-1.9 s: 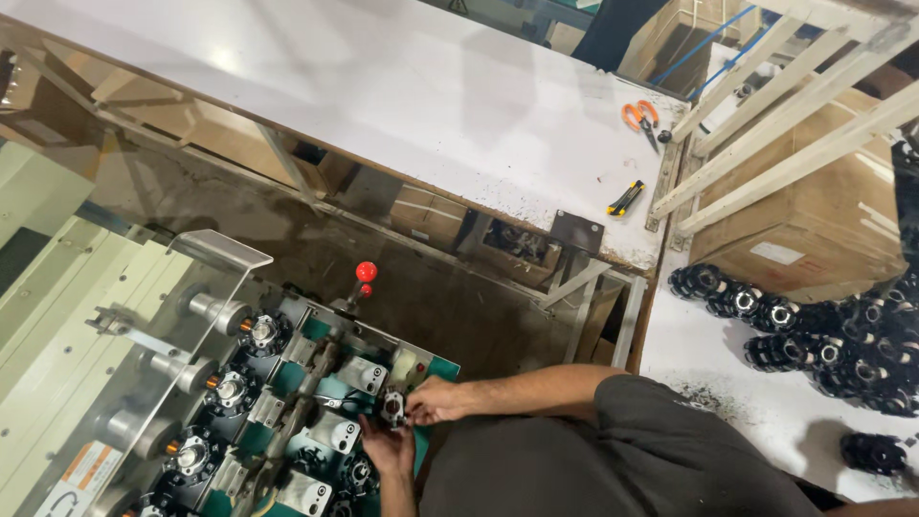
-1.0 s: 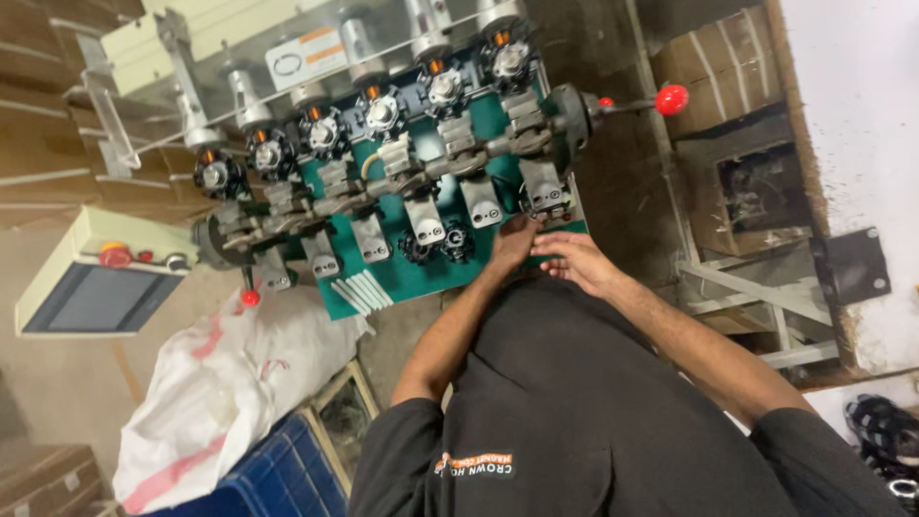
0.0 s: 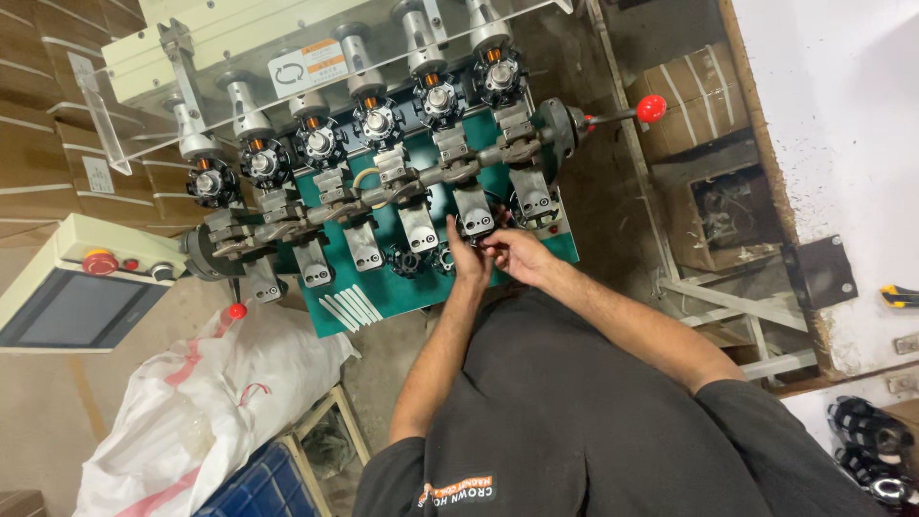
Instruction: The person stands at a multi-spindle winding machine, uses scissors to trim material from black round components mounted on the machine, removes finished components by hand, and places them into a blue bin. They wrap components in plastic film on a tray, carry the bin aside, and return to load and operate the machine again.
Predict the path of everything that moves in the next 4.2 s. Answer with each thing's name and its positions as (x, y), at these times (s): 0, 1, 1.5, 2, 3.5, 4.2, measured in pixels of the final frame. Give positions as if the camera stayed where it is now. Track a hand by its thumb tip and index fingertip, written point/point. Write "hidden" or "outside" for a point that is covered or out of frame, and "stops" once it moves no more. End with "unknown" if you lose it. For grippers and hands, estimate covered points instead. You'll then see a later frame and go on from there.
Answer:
black round stator core: (445, 260) (450, 248) (430, 252) (430, 241) stops
black round stator core: (405, 260) (405, 260) (405, 260) (405, 260) (391, 257) (378, 257)
left hand: (447, 209)/(486, 197) (469, 248)/(455, 222) (399, 223)/(438, 208) (461, 236)/(484, 235) (375, 231)/(408, 220) (373, 263)/(366, 253)
right hand: (484, 236)/(484, 237) (489, 257)/(482, 264) (439, 248)/(436, 250) (467, 272)/(458, 277) (388, 263)/(385, 267) (464, 298)/(461, 302)

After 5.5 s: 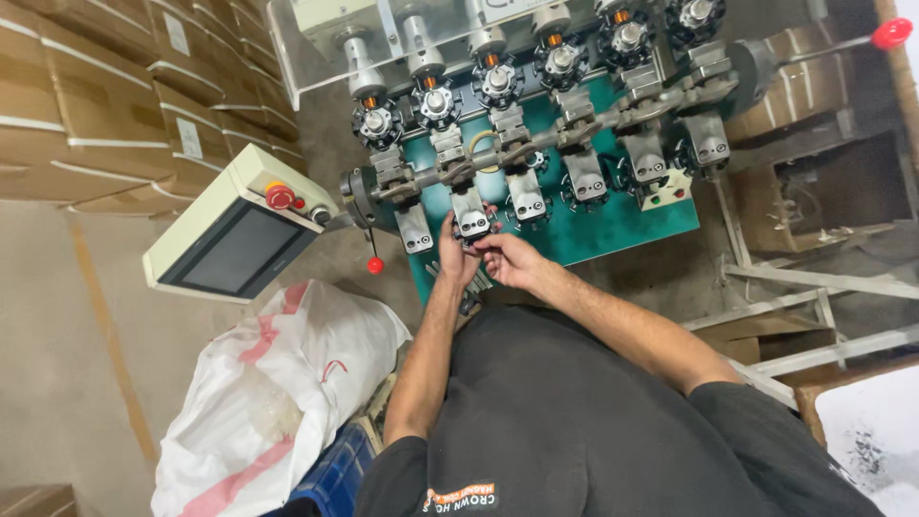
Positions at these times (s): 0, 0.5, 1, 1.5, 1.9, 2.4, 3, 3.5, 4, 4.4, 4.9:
black round stator core: hidden hidden hidden (592, 236) (526, 281) (405, 253) (413, 246) (426, 243) stops
roll of masking tape: (485, 151) (485, 151) (485, 151) (485, 151) (485, 151) (485, 151) (485, 151) (499, 209) (512, 263) (517, 263) (529, 313)
left hand: (450, 201)/(487, 194) (473, 206)/(509, 206) (594, 177)/(575, 175) (577, 237)/(555, 211) (506, 252)/(518, 248) (389, 217)/(429, 207) (401, 214)/(437, 207) (404, 237)/(438, 228) (498, 232)/(519, 240) (519, 252)/(518, 250) (505, 249)/(501, 249)
right hand: (474, 240)/(472, 241) (516, 271)/(506, 271) (614, 274)/(608, 279) (586, 256)/(578, 235) (521, 286)/(516, 282) (426, 249)/(424, 252) (446, 262)/(438, 264) (473, 192)/(472, 189) (521, 278)/(519, 275) (519, 274)/(517, 263) (514, 273)/(518, 281)

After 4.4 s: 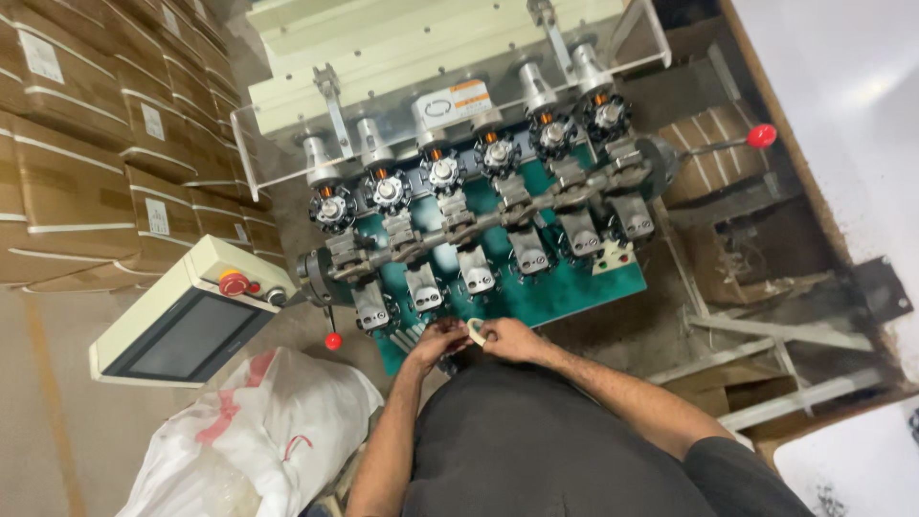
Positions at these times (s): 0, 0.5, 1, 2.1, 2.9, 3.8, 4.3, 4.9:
roll of masking tape: (477, 332) (491, 377) (481, 375) (489, 384) (471, 380) (468, 382) (464, 374) (475, 389)
left hand: (476, 323)/(476, 320) (466, 318)/(463, 317) (460, 310)/(467, 300) (429, 301)/(439, 295) (454, 316)/(456, 310) (449, 318)/(438, 316) (476, 366)/(463, 370) (437, 313)/(414, 307)
right hand: (477, 344)/(476, 332) (474, 342)/(479, 349) (471, 337)/(470, 342) (479, 343)/(481, 347) (459, 342)/(464, 347) (457, 345)/(456, 348) (463, 365)/(458, 341) (466, 348)/(464, 353)

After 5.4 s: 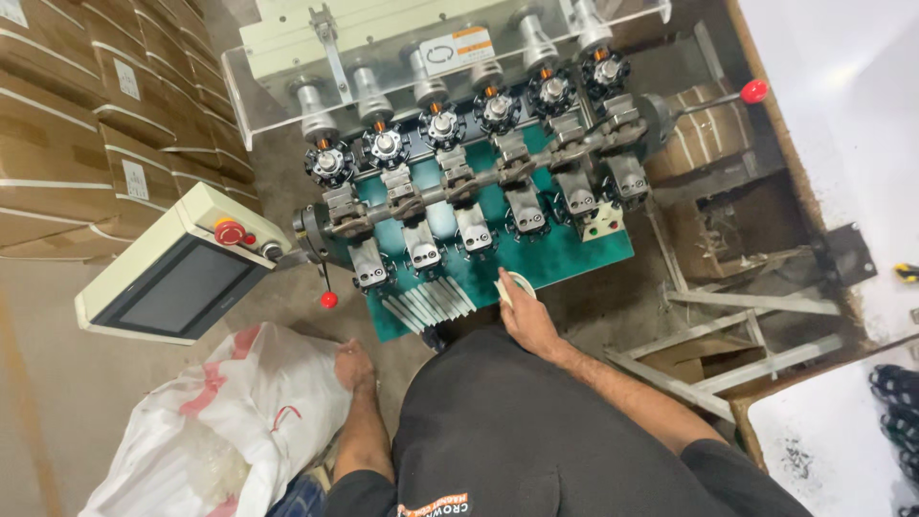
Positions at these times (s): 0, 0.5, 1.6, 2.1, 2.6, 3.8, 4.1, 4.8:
roll of masking tape: (515, 289) (481, 244) stops
short lever with red ball knob: (329, 299) (317, 289) (317, 290) (317, 290) (312, 291) (312, 291) (311, 290) (316, 300)
left hand: (356, 325)/(354, 337) (284, 240)/(313, 241) (295, 246)/(298, 267) (297, 247)/(300, 270) (297, 248)/(299, 268) (298, 250)/(303, 265) (298, 249)/(303, 265) (301, 263)/(303, 275)
right hand: (500, 304)/(502, 269) (753, 94)/(740, 96) (677, 122)/(699, 101) (688, 108)/(707, 93) (682, 112)/(709, 97) (680, 112)/(710, 96) (678, 113)/(713, 99) (703, 107)/(708, 93)

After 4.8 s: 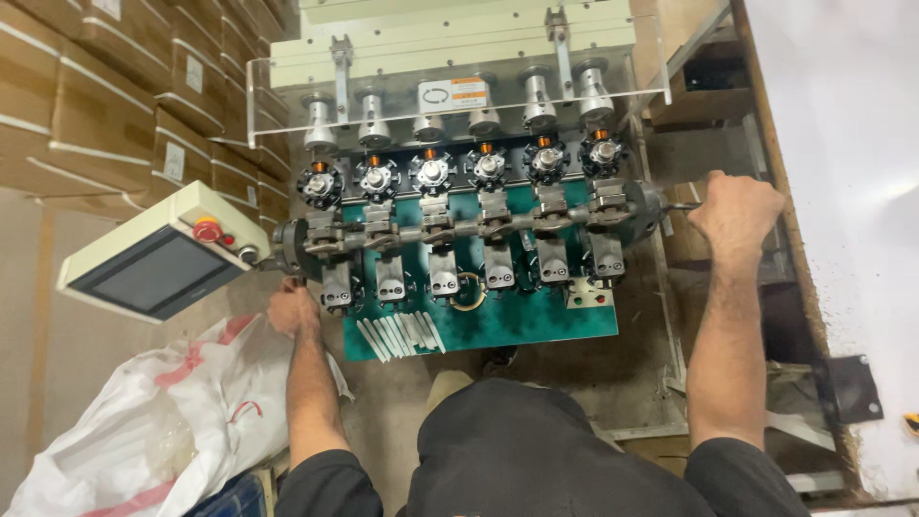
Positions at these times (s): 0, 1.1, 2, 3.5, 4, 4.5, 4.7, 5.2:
black-handled scissors: (526, 273) (526, 273) (526, 273) (532, 295) (582, 352) (665, 206) (673, 190) (696, 164)
long lever with red ball knob: (734, 207) (750, 184) stops
left hand: (288, 272)/(289, 283) (283, 280)/(300, 281) (276, 285)/(287, 274) (434, 348)/(440, 358) (491, 338)/(493, 344) (592, 181)/(589, 179) (614, 157)/(596, 162) (581, 142)/(578, 142)
right hand: (709, 205)/(717, 192) (632, 214)/(648, 209) (576, 302)/(599, 293) (535, 308)/(547, 295) (607, 379)/(613, 374) (664, 238)/(694, 217) (663, 222)/(683, 201) (670, 206)/(674, 193)

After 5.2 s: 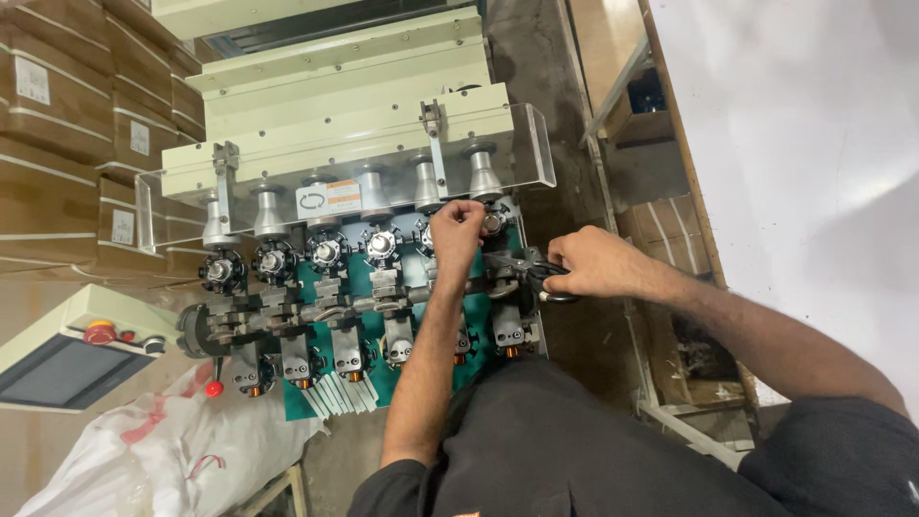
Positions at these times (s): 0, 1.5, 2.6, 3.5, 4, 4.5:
black-handled scissors: (534, 273) (494, 301) (447, 305) (367, 302) (414, 311) (332, 306)
left hand: (480, 212)/(480, 211) (417, 259)/(421, 252) (367, 261)/(368, 255) (333, 246)/(336, 243) (319, 284)/(328, 270) (283, 274)/(281, 275)
right hand: (549, 287)/(560, 268) (505, 316)/(515, 296) (453, 321)/(464, 299) (372, 317)/(388, 293) (419, 326)/(431, 303) (338, 328)/(355, 294)

